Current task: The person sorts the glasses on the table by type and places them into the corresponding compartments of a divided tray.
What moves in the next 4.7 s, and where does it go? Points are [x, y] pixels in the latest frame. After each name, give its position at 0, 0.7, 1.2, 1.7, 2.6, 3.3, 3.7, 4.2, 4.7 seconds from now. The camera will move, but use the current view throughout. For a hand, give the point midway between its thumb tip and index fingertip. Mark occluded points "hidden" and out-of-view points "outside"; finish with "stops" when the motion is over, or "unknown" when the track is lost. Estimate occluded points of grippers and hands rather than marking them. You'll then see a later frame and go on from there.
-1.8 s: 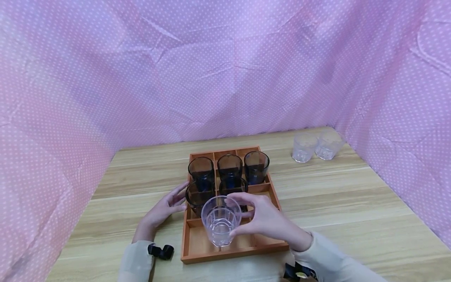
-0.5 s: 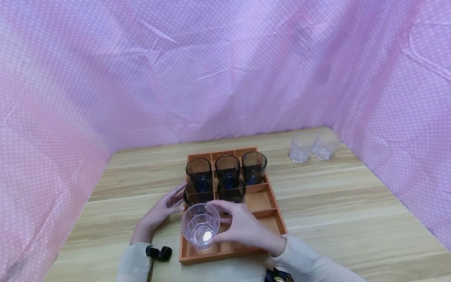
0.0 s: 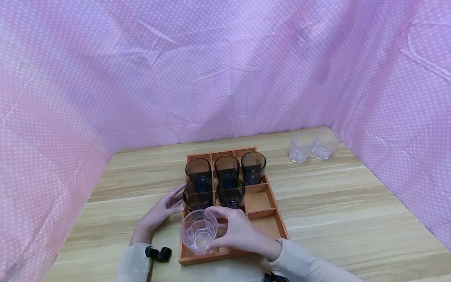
right hand: [201, 232] [199, 235] [200, 235] [215, 231] [256, 204] [281, 172] [293, 157] [303, 144] [308, 141]

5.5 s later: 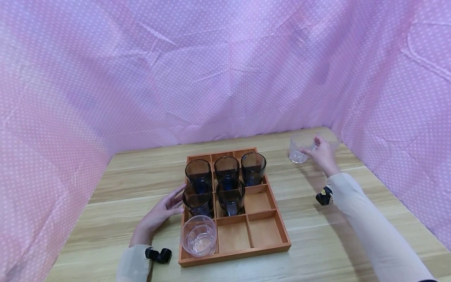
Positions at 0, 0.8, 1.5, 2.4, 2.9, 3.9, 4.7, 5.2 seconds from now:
clear faceted glass: [300, 150] [299, 149] [296, 151] [285, 158] [281, 167] [273, 188] [256, 213] [247, 220]
right hand: [308, 143] [307, 143] [303, 144] [292, 153] [288, 162] [278, 186] [260, 210] [249, 218]

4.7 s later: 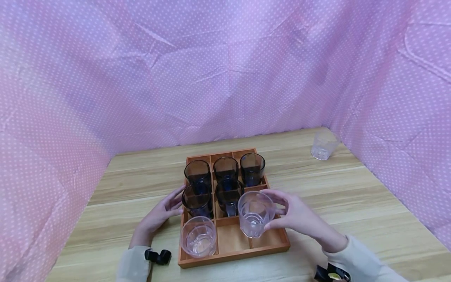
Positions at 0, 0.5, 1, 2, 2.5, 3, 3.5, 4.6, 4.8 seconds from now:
clear faceted glass: [255, 214] [246, 220] [239, 224] [235, 229] stops
right hand: [259, 211] [249, 218] [242, 222] [238, 229] [237, 232] [237, 232] [241, 228] [265, 202] [271, 198]

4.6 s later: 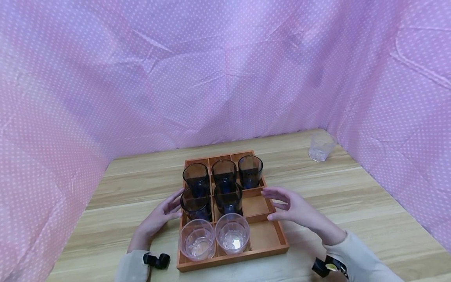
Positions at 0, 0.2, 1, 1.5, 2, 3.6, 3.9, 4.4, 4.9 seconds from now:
right hand: [263, 204] [269, 199] [292, 181] [307, 168] [319, 159] [330, 142] [330, 142] [329, 142] [324, 146]

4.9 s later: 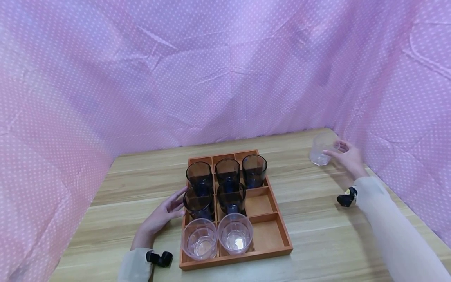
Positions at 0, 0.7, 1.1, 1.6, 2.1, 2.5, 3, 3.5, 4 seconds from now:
clear faceted glass: [323, 151] [311, 159] [300, 168] [288, 181] [276, 201] [270, 215] [268, 222] [269, 225] [269, 227]
right hand: [331, 145] [320, 154] [308, 163] [296, 179] [284, 198] [277, 210] [274, 217] [274, 221] [275, 224]

